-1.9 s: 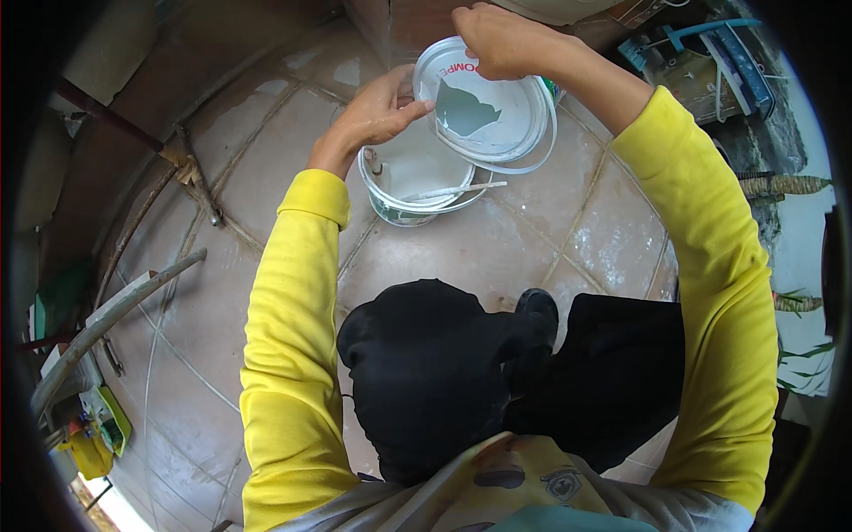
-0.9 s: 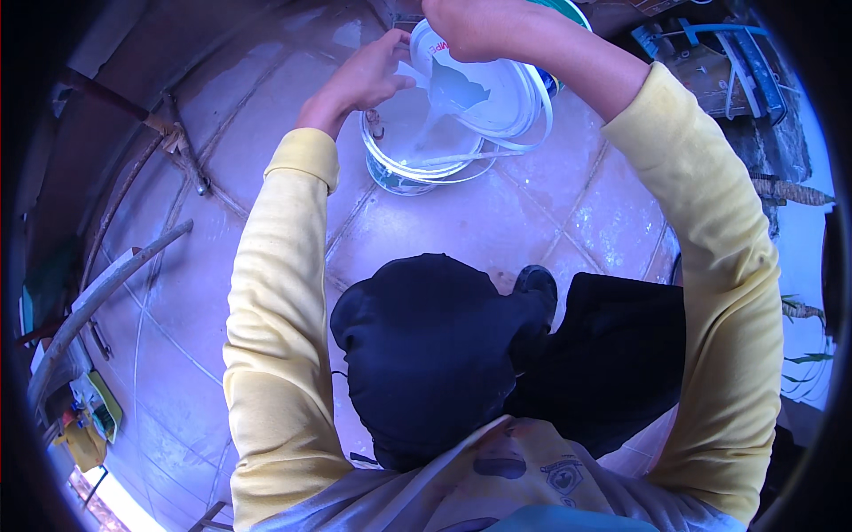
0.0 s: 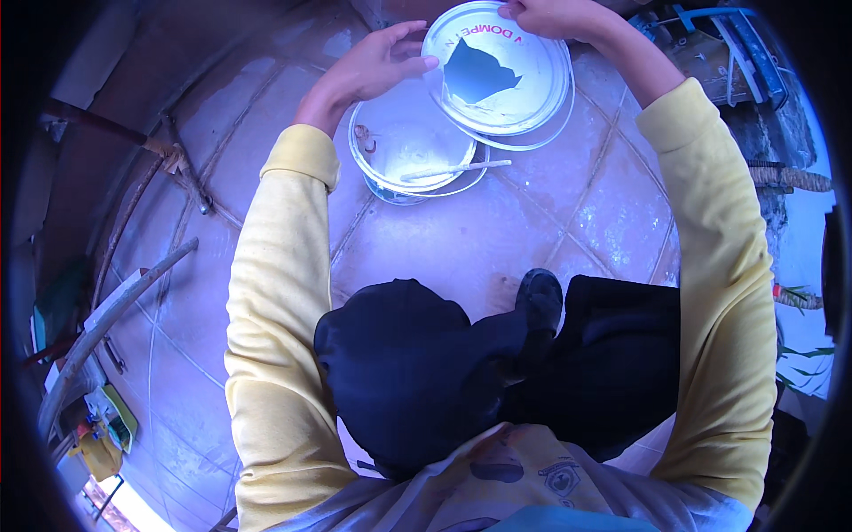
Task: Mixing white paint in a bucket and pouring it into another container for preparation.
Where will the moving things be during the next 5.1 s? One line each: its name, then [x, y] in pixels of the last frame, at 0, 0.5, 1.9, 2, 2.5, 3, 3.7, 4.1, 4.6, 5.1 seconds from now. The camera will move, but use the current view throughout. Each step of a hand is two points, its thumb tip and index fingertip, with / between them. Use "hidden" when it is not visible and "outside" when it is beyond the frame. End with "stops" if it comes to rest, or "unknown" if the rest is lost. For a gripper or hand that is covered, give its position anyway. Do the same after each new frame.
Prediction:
white paint bucket with torn lid: [497, 73] [551, 93] [565, 98] stops
paint-coated stirring stick: [457, 168] [457, 168] [463, 136] [442, 151] [431, 127] [430, 110] [422, 140] [421, 148] [414, 123] [425, 111]
paintbrush: [366, 142] [373, 149] [390, 141] [388, 130] [377, 121] [374, 123] [375, 122] [371, 121] [372, 115] [372, 126]
left hand: [436, 63]/[425, 28] [372, 144]/[367, 123] [367, 141]/[375, 121] [367, 133]/[372, 111] [364, 122]/[359, 102] [363, 133]/[360, 112] [366, 132]/[362, 114] [362, 133]/[358, 115] [362, 122]/[353, 108] [365, 132]/[356, 117]
right hand: [508, 15]/[510, 12] [592, 79]/[586, 76] [467, 135]/[462, 133] [450, 146]/[444, 145] [433, 128]/[430, 126] [441, 105]/[439, 103] [430, 143]/[427, 141] [431, 146]/[429, 143] [419, 124]/[414, 123] [430, 108]/[429, 106]

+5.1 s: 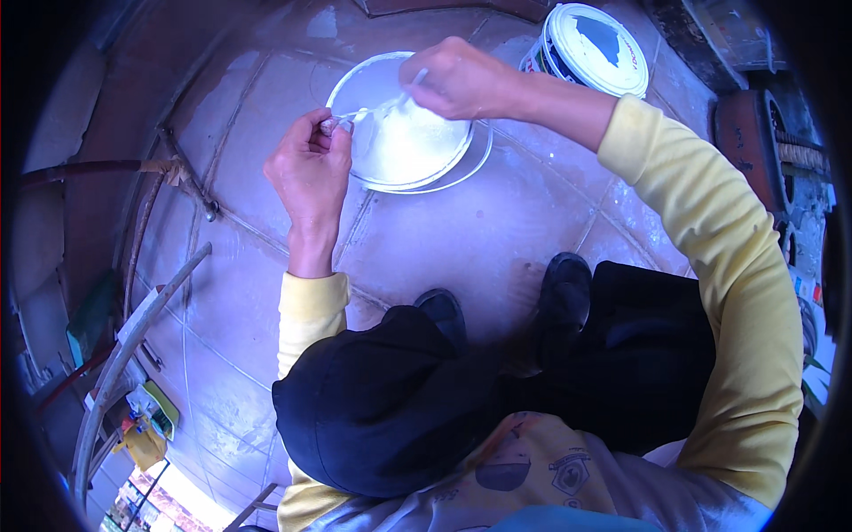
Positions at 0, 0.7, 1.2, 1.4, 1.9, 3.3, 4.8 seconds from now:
paint-coated stirring stick: [405, 93] [398, 136] [411, 108] [452, 108] [434, 130] [423, 145] [428, 90]
right hand: [410, 89]/[410, 85] [402, 135]/[402, 133] [407, 108]/[409, 106] [449, 97]/[452, 96] [430, 125]/[435, 117] [423, 147]/[426, 142] [423, 82]/[428, 82]

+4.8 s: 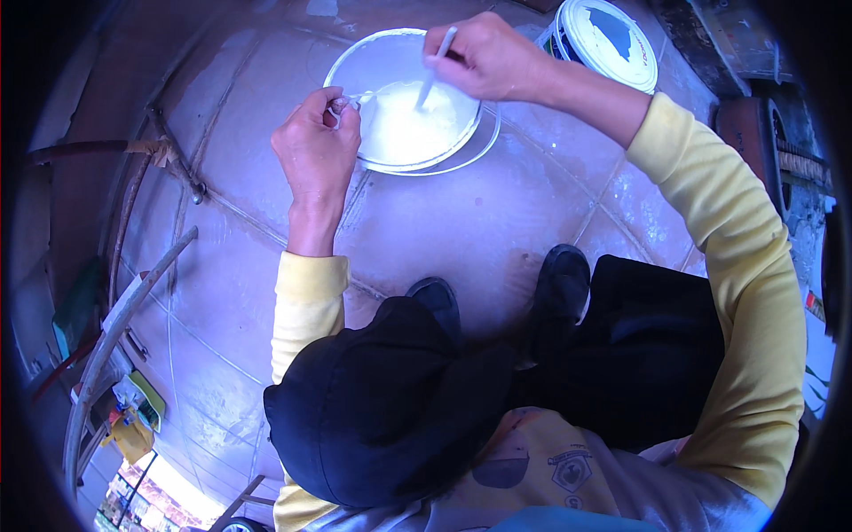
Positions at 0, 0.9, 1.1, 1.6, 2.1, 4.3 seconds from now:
paint-coated stirring stick: [435, 68] [442, 59] [420, 128] [401, 126] [406, 86] [450, 35]
right hand: [431, 59]/[436, 60] [437, 55]/[437, 55] [424, 117]/[422, 115] [406, 126]/[407, 125] [407, 83]/[407, 80] outside

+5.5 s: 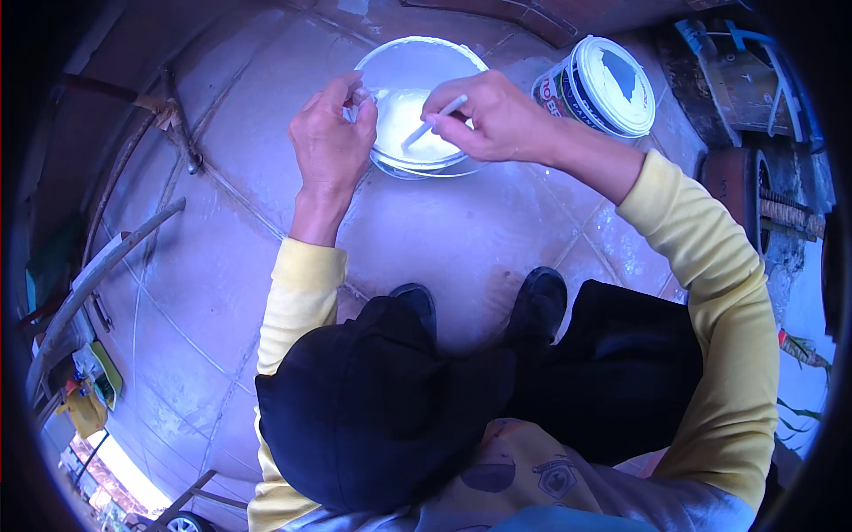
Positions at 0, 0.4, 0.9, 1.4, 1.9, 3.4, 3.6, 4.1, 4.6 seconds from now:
paint-coated stirring stick: [434, 121] [412, 124] [424, 120] [429, 89] [450, 73] [470, 60] [476, 55] [476, 65] [477, 56]
paintbrush: [367, 96] [369, 89] [372, 91] [374, 98] [379, 109] [413, 126] [414, 99] [432, 118] [421, 98]
left hand: [368, 101]/[359, 76] [367, 98]/[357, 70] [365, 96]/[356, 69] [366, 103]/[359, 83] [357, 97]/[348, 83] [410, 122]/[403, 112] [406, 105]/[402, 95] [430, 117]/[423, 105] [412, 95]/[408, 85]
right hand: [453, 116]/[447, 113] [416, 124]/[410, 124] [429, 123]/[426, 121] [433, 85]/[434, 84] [447, 61]/[447, 65] [483, 78]/[478, 79] [478, 69]/[492, 76] [486, 77]/[490, 80] [481, 67]/[485, 71]

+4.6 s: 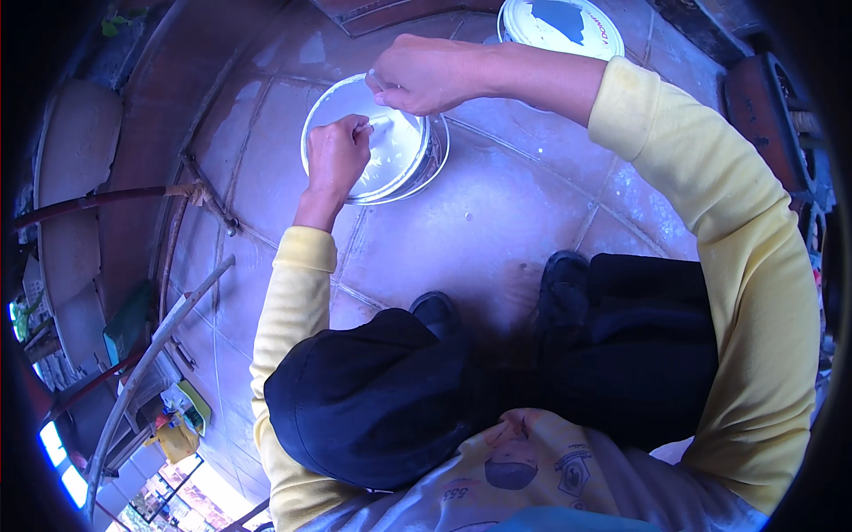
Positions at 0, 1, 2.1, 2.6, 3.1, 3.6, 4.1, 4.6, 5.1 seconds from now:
paint-coated stirring stick: [375, 85] [382, 80] [386, 125] [396, 105] [358, 132] [388, 147] [391, 106] [354, 122] [395, 134]
paintbrush: [377, 128] [382, 144] [363, 149] [368, 132] [352, 138] [376, 159] [378, 124] [346, 136] [371, 138]
left hand: [366, 130]/[361, 121] [369, 141]/[367, 138] [345, 149]/[346, 141] [357, 125]/[355, 118] [348, 137]/[345, 135] [364, 153]/[361, 149] [370, 119]/[366, 111] [339, 135]/[337, 134] [360, 128]/[358, 121]
right hand: [379, 94]/[395, 91] [386, 99]/[403, 91] [374, 121]/[396, 124] [390, 102]/[387, 102] [354, 138]/[356, 136] [387, 146]/[391, 145] [387, 102]/[389, 100] [346, 129]/[347, 128] [393, 123]/[395, 127]

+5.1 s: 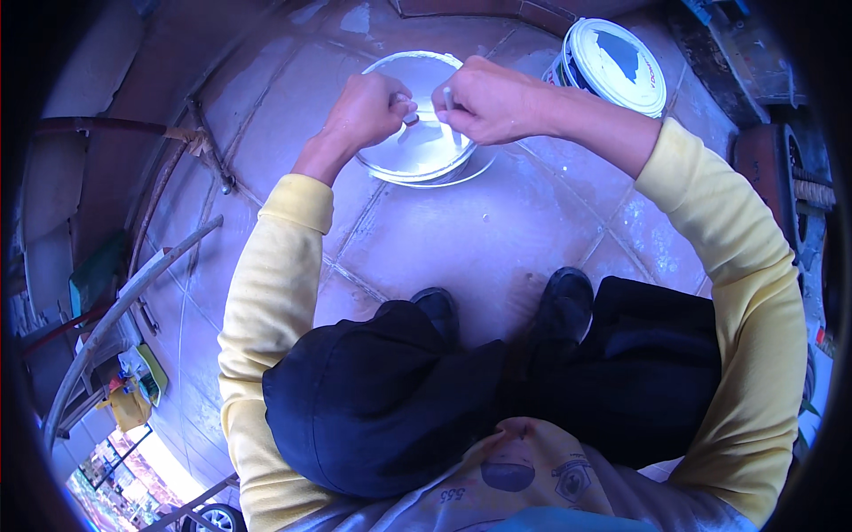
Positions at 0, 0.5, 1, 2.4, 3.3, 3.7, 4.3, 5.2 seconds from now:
paint-coated stirring stick: [453, 117] [437, 81] [416, 129] [436, 97] [446, 113] [420, 130] [451, 103] [458, 63]
paintbrush: [414, 117] [409, 100] [394, 127] hidden [415, 116] [385, 99] [390, 96] [384, 111]
left hand: [406, 104]/[404, 97] [402, 95]/[400, 88] [386, 120]/[385, 114] [416, 101]/[420, 93] [400, 107]/[397, 98] [375, 93]/[369, 81] [375, 89]/[368, 77] [369, 85]/[360, 76]
right hand: [455, 106]/[453, 110] [434, 88]/[429, 86] [412, 133]/[418, 136] [442, 100]/[433, 102] [446, 107]/[446, 111] [412, 125]/[426, 128] [444, 93]/[447, 93] [463, 13]/[470, 36]

